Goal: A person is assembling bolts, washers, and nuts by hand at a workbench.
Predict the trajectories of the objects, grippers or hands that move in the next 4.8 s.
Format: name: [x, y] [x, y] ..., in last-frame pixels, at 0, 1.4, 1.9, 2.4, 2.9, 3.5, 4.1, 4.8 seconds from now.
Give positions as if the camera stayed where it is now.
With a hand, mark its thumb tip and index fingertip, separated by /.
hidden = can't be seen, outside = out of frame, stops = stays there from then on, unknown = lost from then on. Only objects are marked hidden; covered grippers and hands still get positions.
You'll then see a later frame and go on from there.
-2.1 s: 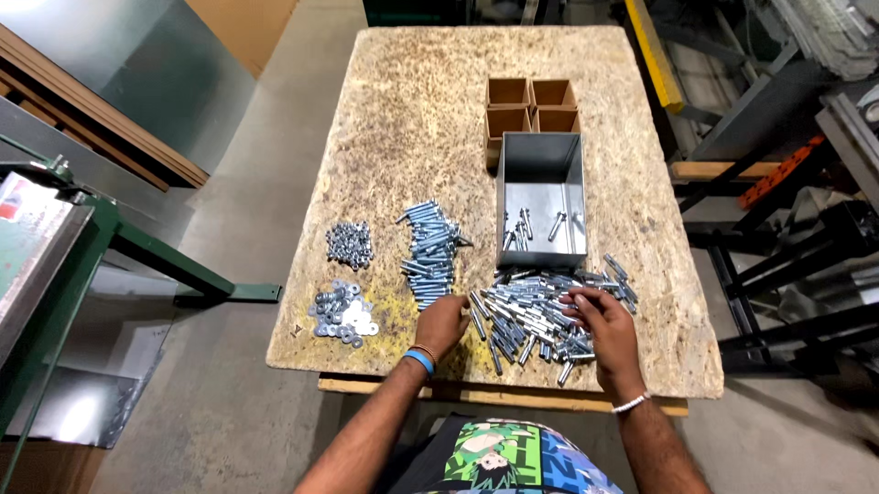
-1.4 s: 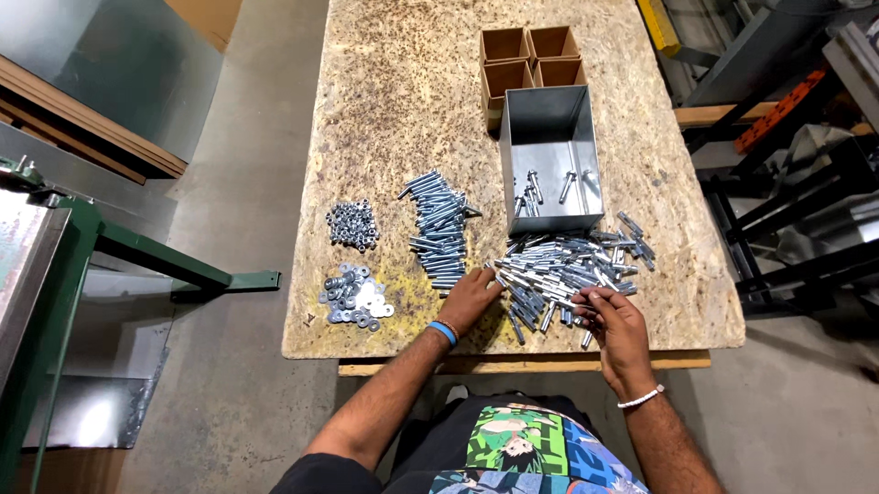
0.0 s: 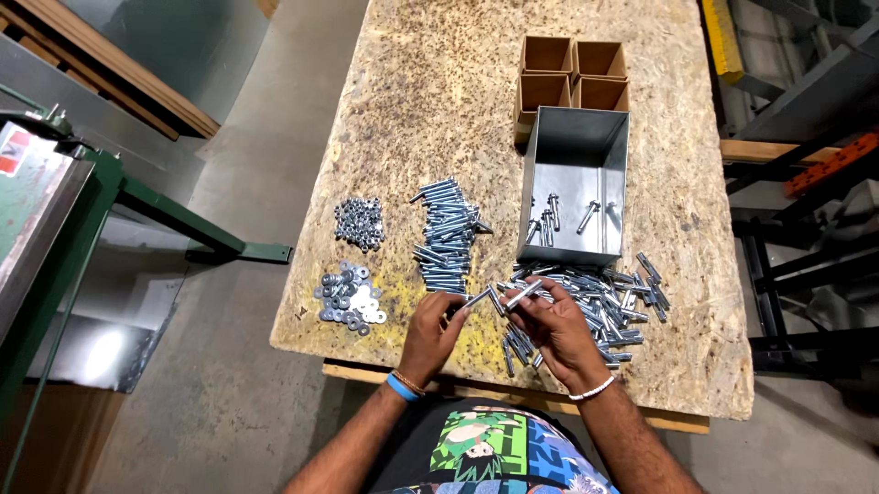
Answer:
steel anchor sleeve: [523, 292] [458, 295] [451, 294] [441, 286] [446, 281] [449, 283] [439, 283] [440, 275]
flat steel washer: hidden hidden [363, 259] [424, 276] [446, 276] [448, 280] [436, 280] [435, 271]
steel hex nut: hidden hidden hidden hidden hidden [402, 259] [424, 278] [424, 269]
left hand: [470, 311]/[467, 309] [354, 269]/[349, 261] [370, 270]/[366, 267] [420, 279]/[420, 275] [361, 254]/[352, 247] [397, 259]/[396, 250] [423, 277]/[425, 263] [425, 268]/[425, 258]
right hand: [520, 301]/[525, 280] [457, 292]/[457, 291] [446, 293]/[448, 285] [437, 283]/[440, 282] [450, 279]/[457, 285] [446, 282]/[452, 282] [441, 282]/[444, 281] [440, 272]/[445, 271]

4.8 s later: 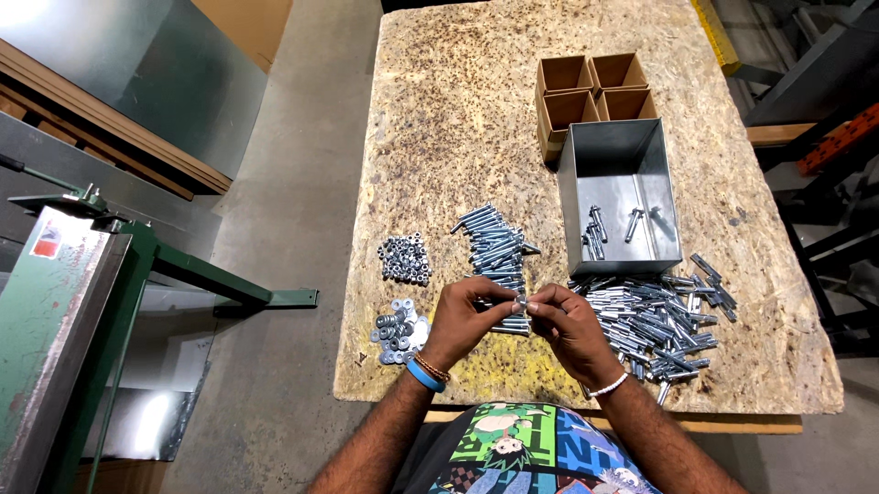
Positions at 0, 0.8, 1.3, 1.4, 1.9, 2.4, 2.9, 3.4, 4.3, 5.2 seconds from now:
steel anchor sleeve: [527, 307] [532, 307] [535, 319] [536, 318] [563, 301] [604, 238] [611, 245] stops
steel anchor sleeve: hidden hidden hidden hidden hidden hidden hidden [569, 332] [559, 341] [503, 349]
threaded steel bolt: hidden hidden hidden hidden hidden hidden hidden hidden [521, 344] [488, 321]
flat steel washer: [522, 305] [527, 303] [529, 314] [530, 312] [552, 292] hidden hidden hidden hidden hidden
steel hex nut: [518, 305] [524, 301] [526, 313] [529, 310] [549, 291] hidden hidden hidden hidden hidden
left hand: [520, 304]/[516, 293] [522, 302]/[515, 288] [524, 310]/[515, 315] [529, 316]/[520, 318] [532, 302]/[534, 303] [523, 335]/[516, 333] [564, 327]/[563, 325] [565, 335]/[561, 326] [517, 341]/[517, 341] [488, 317]/[477, 296]
right hand: [527, 305]/[531, 303] [530, 303]/[530, 302] [535, 304]/[537, 321] [534, 306]/[544, 330] [561, 298]/[561, 312] [600, 235]/[603, 233] [620, 289]/[620, 281] [571, 337]/[568, 324] [555, 337]/[553, 328] [498, 352]/[497, 309]

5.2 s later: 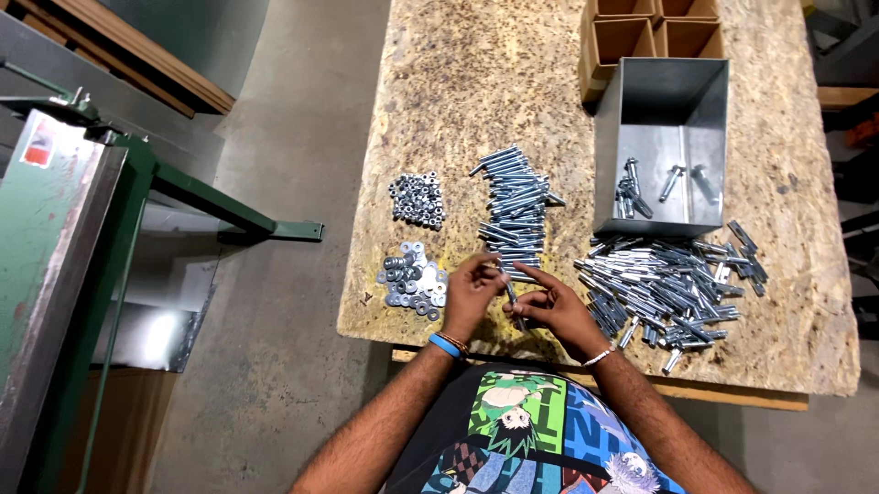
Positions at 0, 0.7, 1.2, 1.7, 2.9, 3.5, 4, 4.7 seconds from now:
steel anchor sleeve: [516, 307] [535, 303] [538, 289] [527, 285] [518, 292] [521, 292] [524, 290] [521, 299]
flat steel washer: hidden hidden hidden hidden hidden hidden [439, 275] [518, 296]
steel hex nut: hidden [439, 216] [495, 259] [520, 279] [512, 290] [474, 290] [473, 292] hidden
left hand: [505, 273]/[494, 251] [440, 228]/[441, 224] [494, 265]/[497, 253] [522, 292]/[522, 283] [515, 295]/[510, 285] [473, 296]/[472, 289] [456, 307]/[453, 295] [521, 295]/[517, 283]
right hand: [512, 311]/[514, 266] [538, 294]/[532, 288] [540, 283]/[535, 286] [529, 275]/[523, 281] [524, 283]/[525, 281] [531, 286]/[534, 287] [535, 286]/[538, 286] [523, 288]/[521, 288]

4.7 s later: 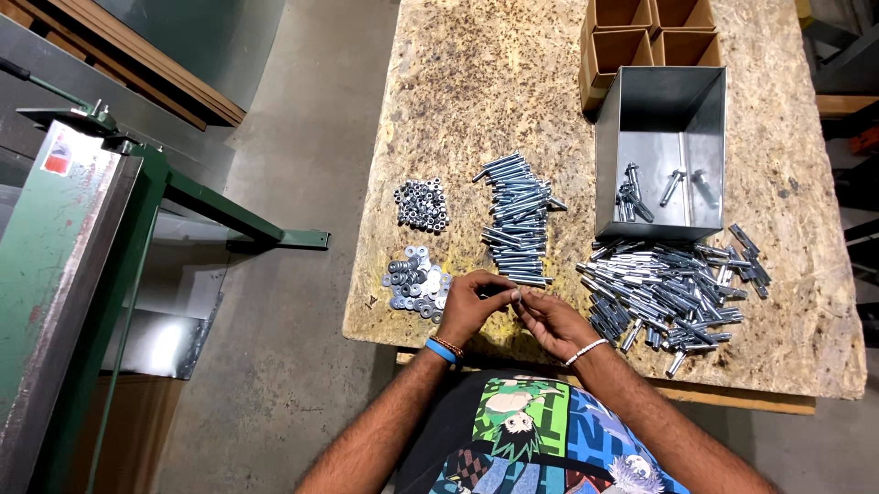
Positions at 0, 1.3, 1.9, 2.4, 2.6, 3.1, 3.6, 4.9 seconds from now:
steel anchor sleeve: [521, 301] [564, 293] [583, 291] [577, 287] [575, 282] [576, 282] [578, 276] [650, 180]
flat steel washer: [516, 295] [564, 286] hidden hidden hidden [576, 276] hidden [630, 173]
steel hex nut: hidden [562, 290] [571, 283] [578, 277] [581, 275] hidden hidden hidden
left hand: [520, 294]/[515, 282] [566, 297]/[567, 284] [592, 302]/[604, 297] [595, 297]/[607, 286] [586, 284]/[603, 276] [598, 292]/[602, 278] [574, 284]/[596, 270] [562, 300]/[563, 273]
right hand: [523, 289]/[521, 289] [575, 284]/[570, 280] [592, 288]/[588, 280] [581, 284]/[575, 275] [580, 280]/[575, 273] [581, 276]/[575, 270] [581, 271]/[577, 266] [644, 185]/[646, 163]

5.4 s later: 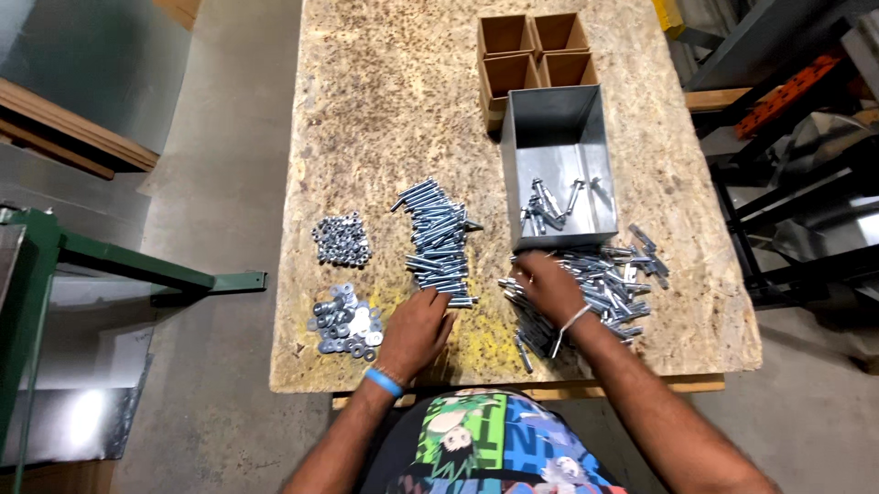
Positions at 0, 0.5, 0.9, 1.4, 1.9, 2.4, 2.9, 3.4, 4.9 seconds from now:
steel anchor sleeve: hidden hidden [512, 291] [500, 305] [489, 309] [446, 330] [446, 318] [473, 316] [448, 321]
threaded steel bolt: [460, 302] [460, 302] [464, 311] [467, 312] [463, 310] [422, 292] [442, 297] hidden hidden
steel hex nut: hidden hidden hidden hidden hidden hidden hidden [347, 256] [396, 321]
left hand: [454, 318]/[449, 302] [442, 307]/[446, 301] [461, 317]/[462, 317] [469, 318]/[466, 319] [457, 311]/[458, 316] [413, 268]/[406, 263] [437, 300]/[437, 286] [362, 266]/[357, 258] [371, 354]/[362, 343]
right hand: [516, 263]/[515, 260] [503, 283]/[503, 275] [511, 304]/[517, 283] [500, 302]/[502, 286] [488, 304]/[489, 287] [443, 331]/[440, 310] [449, 312]/[446, 287] [478, 310]/[472, 301] [453, 315]/[448, 308]

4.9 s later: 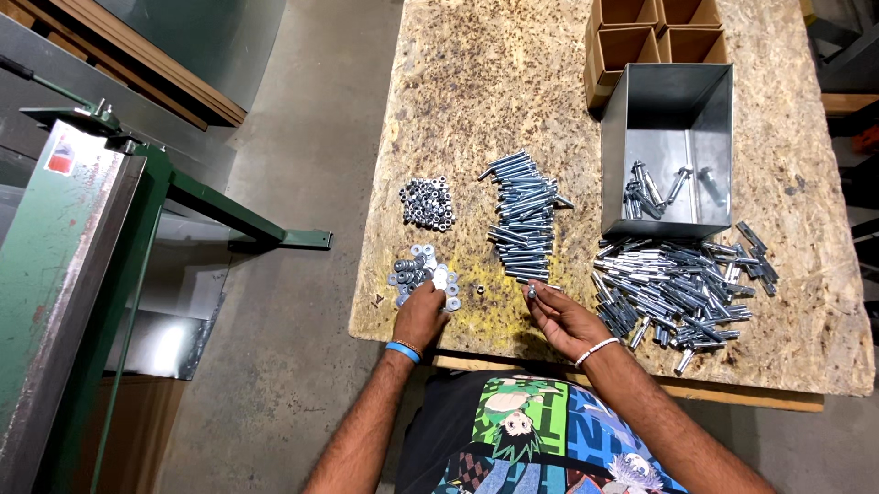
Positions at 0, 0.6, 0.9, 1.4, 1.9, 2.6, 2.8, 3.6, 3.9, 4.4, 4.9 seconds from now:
steel anchor sleeve: [532, 295] [526, 295] [520, 305] [527, 301] [543, 292] [554, 280] [555, 277] [552, 279] [552, 277] [560, 278] [656, 178]
flat steel washer: [439, 281] [456, 288] [517, 298] [525, 297] [542, 286] [553, 274] [552, 274] [550, 274] [549, 272] hidden hidden
steel hex nut: [479, 288] [479, 288] [479, 288] [479, 288] [528, 280] [557, 270] [557, 270] [558, 269] [556, 268] hidden hidden
left hand: [447, 317]/[440, 305] [469, 297]/[464, 293] [518, 290]/[517, 286] [479, 301]/[478, 287] [528, 286]/[528, 277] [561, 275]/[556, 270] [559, 275]/[563, 268] [568, 277]/[558, 266] [566, 274]/[551, 270] [561, 276]/[561, 273] [540, 268]/[559, 247]
right hand: [539, 289]/[533, 283] [534, 289]/[527, 282] [520, 291]/[515, 284] [530, 294]/[527, 289] [550, 284]/[546, 277] [562, 271]/[561, 266] [563, 268]/[562, 263] [561, 269]/[561, 262] [561, 267]/[562, 261] [564, 269]/[571, 265] [628, 184]/[658, 164]

